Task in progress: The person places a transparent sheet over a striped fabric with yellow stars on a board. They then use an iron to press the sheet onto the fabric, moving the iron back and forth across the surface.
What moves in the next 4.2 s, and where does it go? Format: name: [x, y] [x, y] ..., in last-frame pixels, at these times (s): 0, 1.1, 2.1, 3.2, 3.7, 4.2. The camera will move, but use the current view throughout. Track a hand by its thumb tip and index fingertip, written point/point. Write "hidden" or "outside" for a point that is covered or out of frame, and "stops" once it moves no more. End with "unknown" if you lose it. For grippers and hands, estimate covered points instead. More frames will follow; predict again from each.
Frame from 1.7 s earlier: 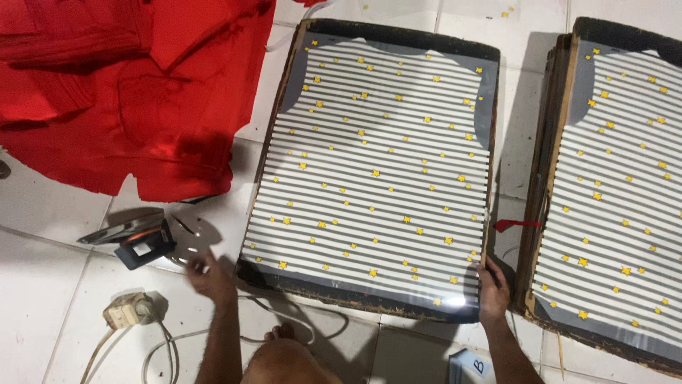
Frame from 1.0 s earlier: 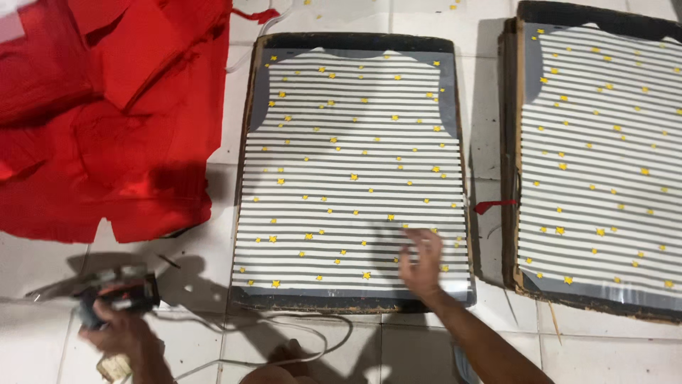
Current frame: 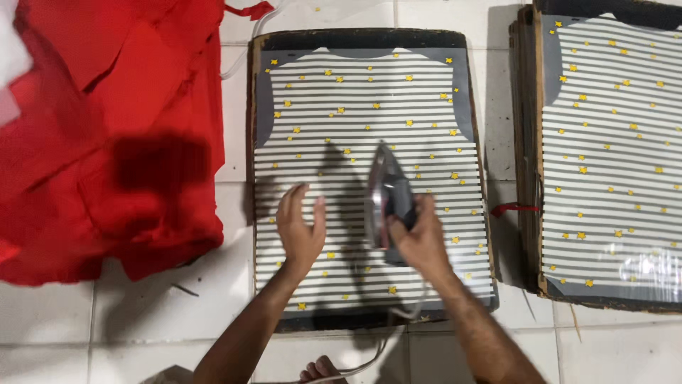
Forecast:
corded clothes iron: [390, 205] [406, 93] [406, 69] [456, 99] [452, 103] [447, 102]
left hand: [320, 197]/[310, 185] [344, 200]/[335, 167] [348, 189]/[335, 164] [348, 200]/[336, 167] [348, 192]/[337, 162] [346, 199]/[334, 166]
right hand: [390, 219]/[408, 201] [412, 72]/[421, 63] [406, 57]/[412, 56] [455, 87]/[465, 84] [454, 88]/[467, 79] [449, 89]/[459, 89]

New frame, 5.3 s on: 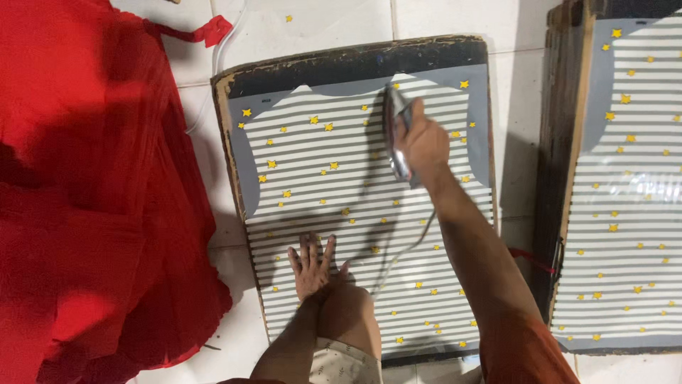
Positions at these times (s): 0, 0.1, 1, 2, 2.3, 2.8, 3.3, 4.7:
corded clothes iron: [401, 134] [405, 120] [379, 137] [331, 139] [319, 149] [285, 139] [280, 150] [308, 141]
right hand: [395, 122]/[410, 115] [406, 103]/[417, 95] [374, 127]/[385, 115] [334, 146]/[336, 114] [317, 148]/[321, 135] [283, 138]/[292, 130] [285, 159]/[287, 144] [306, 134]/[311, 121]

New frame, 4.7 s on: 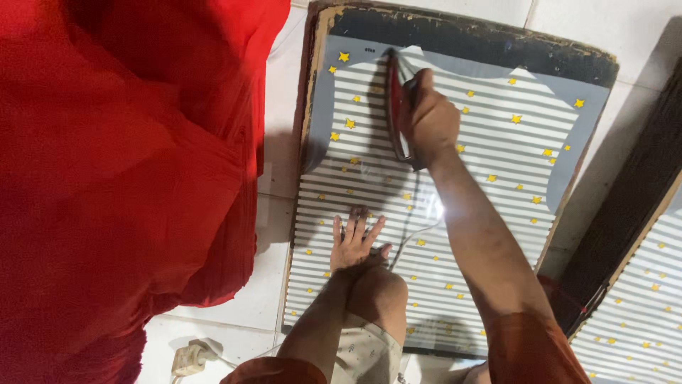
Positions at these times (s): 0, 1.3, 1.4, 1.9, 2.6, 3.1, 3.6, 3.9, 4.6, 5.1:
corded clothes iron: [404, 109] [356, 112] [355, 111] [356, 112] [355, 116] [356, 106] [358, 109] [362, 128] [352, 110] [432, 146]
right hand: [406, 101]/[415, 88] [352, 110]/[362, 94] [350, 107]/[362, 92] [358, 105]/[365, 85] [354, 124]/[363, 100] [351, 117]/[357, 86] [349, 117]/[357, 91] [361, 142]/[370, 113] [351, 122]/[357, 89] [454, 144]/[450, 149]

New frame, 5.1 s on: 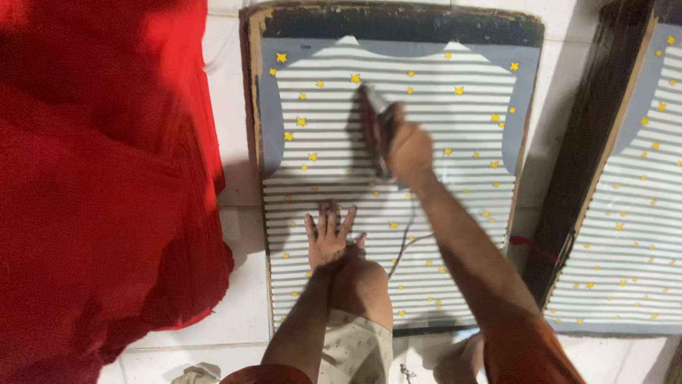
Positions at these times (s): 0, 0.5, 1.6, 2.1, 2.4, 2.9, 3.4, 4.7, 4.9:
corded clothes iron: [380, 131] [416, 131] [350, 145] [293, 172] [313, 168] [310, 153] [350, 163] [423, 156] [423, 156]
left hand: [365, 235]/[354, 207] [367, 238]/[354, 209] [299, 249]/[278, 225] [298, 252]/[281, 231] [298, 252]/[278, 228] [297, 254]/[279, 231] [299, 252]/[282, 231] [338, 197]/[316, 168] [339, 197]/[316, 169]
right hand: [400, 126]/[399, 132] [416, 114]/[426, 107] [342, 122]/[356, 114] [285, 172]/[296, 139] [308, 159]/[320, 141] [297, 134]/[311, 131] [350, 154]/[366, 129] [426, 142]/[440, 136] [422, 144]/[438, 138]

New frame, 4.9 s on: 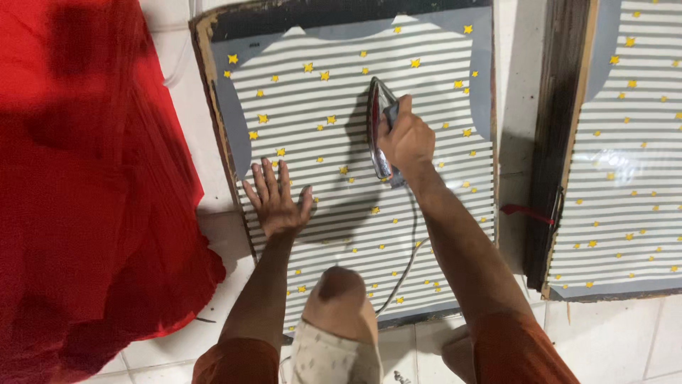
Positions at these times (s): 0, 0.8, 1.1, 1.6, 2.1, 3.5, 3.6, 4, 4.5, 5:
corded clothes iron: [386, 132] [452, 130] [460, 127] [446, 144] [482, 158] [478, 162] [477, 163] [450, 187] [442, 182] [464, 183]
left hand: [311, 188]/[282, 162] [314, 189]/[287, 161] [313, 189]/[286, 161] [312, 190]/[286, 162] [312, 187]/[289, 161] [323, 217]/[299, 191] [323, 217]/[300, 191] [323, 216]/[302, 192] [313, 235]/[297, 211] [314, 259]/[298, 233]
right hand: [382, 120]/[398, 112] [446, 122]/[462, 114] [461, 115]/[477, 108] [441, 138]/[459, 131] [483, 148]/[499, 147] [482, 147]/[503, 140] [482, 146]/[513, 131] [456, 170]/[461, 171] [441, 172]/[457, 167] [464, 171]/[492, 156]

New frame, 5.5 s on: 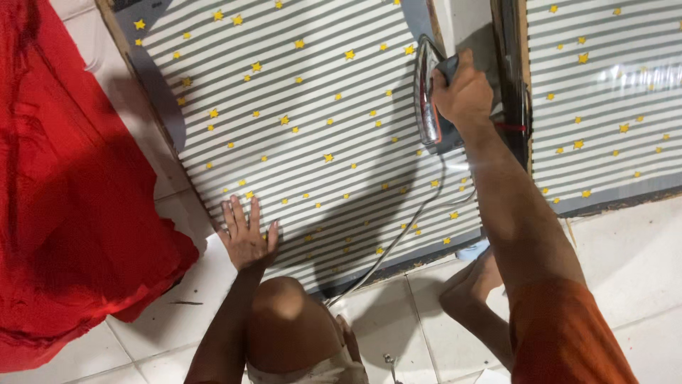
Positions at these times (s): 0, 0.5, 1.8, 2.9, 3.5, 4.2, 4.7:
corded clothes iron: [437, 96] [349, 110] [335, 124] [322, 77] [263, 107] [262, 118] [215, 135]
right hand: [435, 73]/[463, 55] [344, 96]/[358, 86] [327, 113]/[341, 102] [312, 49]/[332, 36] [252, 92]/[265, 81] [250, 106]/[263, 88] [215, 138]/[211, 111]

